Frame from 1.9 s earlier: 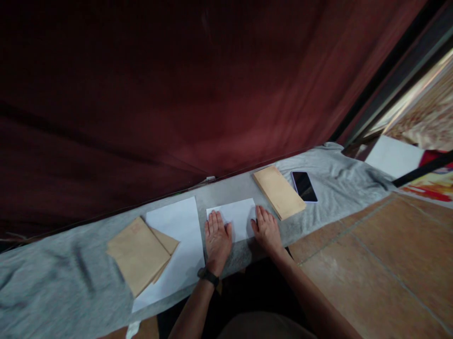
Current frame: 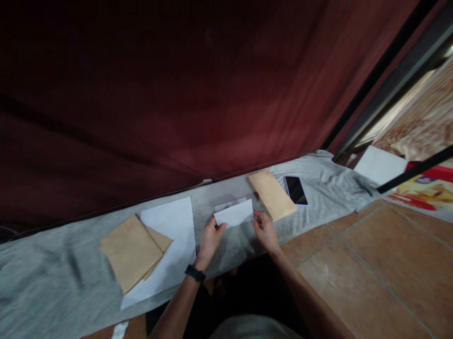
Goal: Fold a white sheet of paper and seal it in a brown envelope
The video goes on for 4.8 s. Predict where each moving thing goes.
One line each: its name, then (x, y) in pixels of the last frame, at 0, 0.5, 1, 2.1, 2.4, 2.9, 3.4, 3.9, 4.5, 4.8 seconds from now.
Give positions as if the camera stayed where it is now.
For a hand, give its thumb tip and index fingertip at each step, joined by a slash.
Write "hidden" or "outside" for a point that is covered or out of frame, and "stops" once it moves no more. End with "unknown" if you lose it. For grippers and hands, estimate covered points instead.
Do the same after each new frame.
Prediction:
left hand: (224, 224)/(223, 218) (223, 222)/(218, 205) (228, 222)/(228, 209) (224, 225)/(219, 212) (225, 226)/(219, 212) (224, 226)/(218, 213) (239, 235)/(230, 220) (235, 236)/(229, 220) (234, 223)/(227, 210) (233, 228)/(231, 216)
right hand: (254, 220)/(252, 214) (241, 223)/(236, 214) (234, 218)/(232, 207) (245, 216)/(249, 204) (236, 226)/(235, 212) (243, 233)/(246, 216) (246, 229)/(246, 215) (226, 220)/(222, 211) (241, 214)/(243, 201) (242, 214)/(243, 201)

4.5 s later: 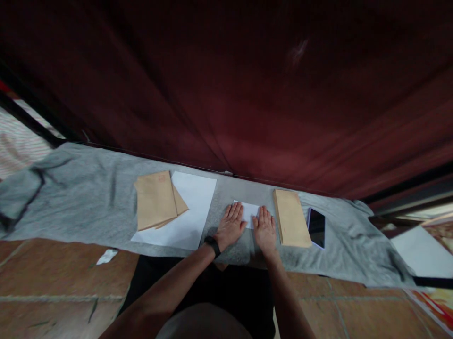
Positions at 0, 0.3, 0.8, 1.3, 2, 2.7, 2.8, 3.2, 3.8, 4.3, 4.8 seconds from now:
folded white sheet of paper: (249, 216) (248, 215) (248, 211) (246, 222) stops
left hand: (245, 223)/(244, 208) (242, 227)/(245, 215) (240, 218)/(245, 220) (234, 215)/(234, 201) (237, 217)/(240, 207) (243, 229)/(236, 211) (240, 228)/(235, 210) (232, 229)/(229, 212) (232, 231)/(227, 213) (221, 225)/(217, 209) (240, 239)/(237, 223)
right hand: (255, 219)/(261, 209) (255, 220)/(261, 208) (268, 220)/(265, 210) (264, 220)/(260, 223) (242, 229)/(243, 216) (248, 229)/(253, 216) (251, 229)/(256, 217) (256, 229)/(261, 219) (255, 216)/(252, 214) (259, 229)/(255, 227) (245, 232)/(243, 220)

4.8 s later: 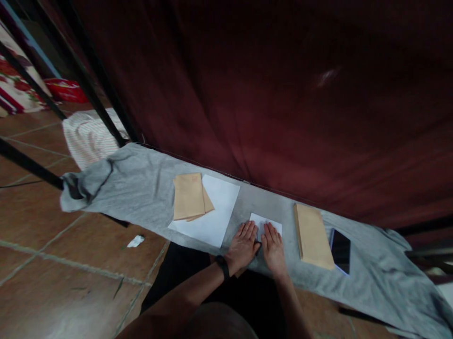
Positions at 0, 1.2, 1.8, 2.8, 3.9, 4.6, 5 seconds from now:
left hand: (259, 245)/(258, 229) (258, 259)/(256, 237) (253, 265)/(252, 242) (262, 238)/(260, 222) (268, 239)/(271, 224) (263, 239)/(259, 220) (263, 239)/(258, 220)
right hand: (265, 239)/(263, 227) (256, 228)/(256, 217) (265, 239)/(268, 226) unknown

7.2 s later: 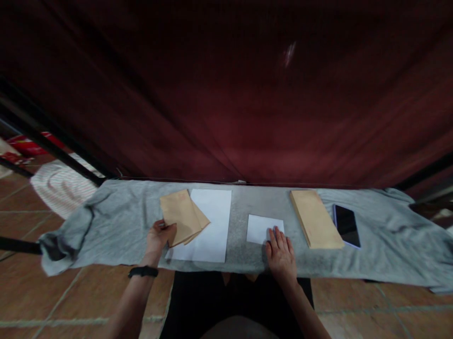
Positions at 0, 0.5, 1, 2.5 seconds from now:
brown envelope: (194, 218) (212, 220) (234, 222) (255, 245)
right hand: (268, 245)/(269, 230) (255, 234)/(255, 222) (258, 236)/(251, 235) (302, 250)/(293, 243)

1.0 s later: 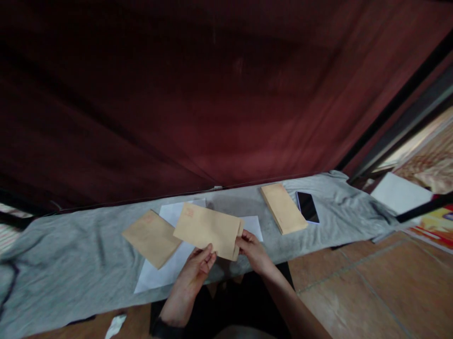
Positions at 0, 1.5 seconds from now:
brown envelope: (208, 231) (233, 248)
left hand: (214, 247)/(204, 249) (227, 263)/(230, 234)
right hand: (232, 238)/(228, 239) (272, 239)/(265, 235)

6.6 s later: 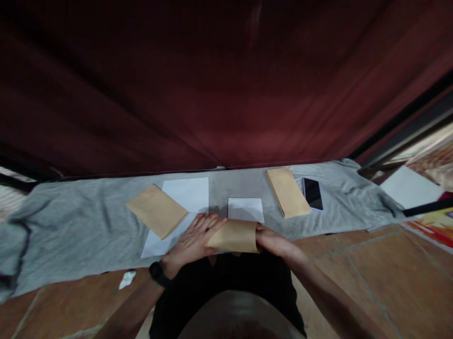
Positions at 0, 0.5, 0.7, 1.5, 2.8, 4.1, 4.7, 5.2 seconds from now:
folded white sheet of paper: (246, 210) (246, 210) (246, 209) (264, 201) (257, 216) (245, 215) (250, 215) hidden
brown envelope: (225, 235) (213, 226) (210, 224) (208, 223) (210, 223) (219, 225) (223, 222) (232, 203)
left hand: (216, 247)/(224, 220) (207, 240)/(209, 212) (205, 240)/(206, 212) (204, 239)/(202, 211) (208, 237)/(205, 211) (215, 240)/(213, 213) (215, 234)/(216, 209) (226, 220)/(223, 215)
right hand: (244, 228)/(239, 225) (260, 215)/(261, 207) (257, 214)/(263, 209) (277, 207)/(275, 205) (272, 217)/(270, 222) (245, 223)/(241, 227) (248, 223)/(247, 219) (252, 216)/(251, 215)

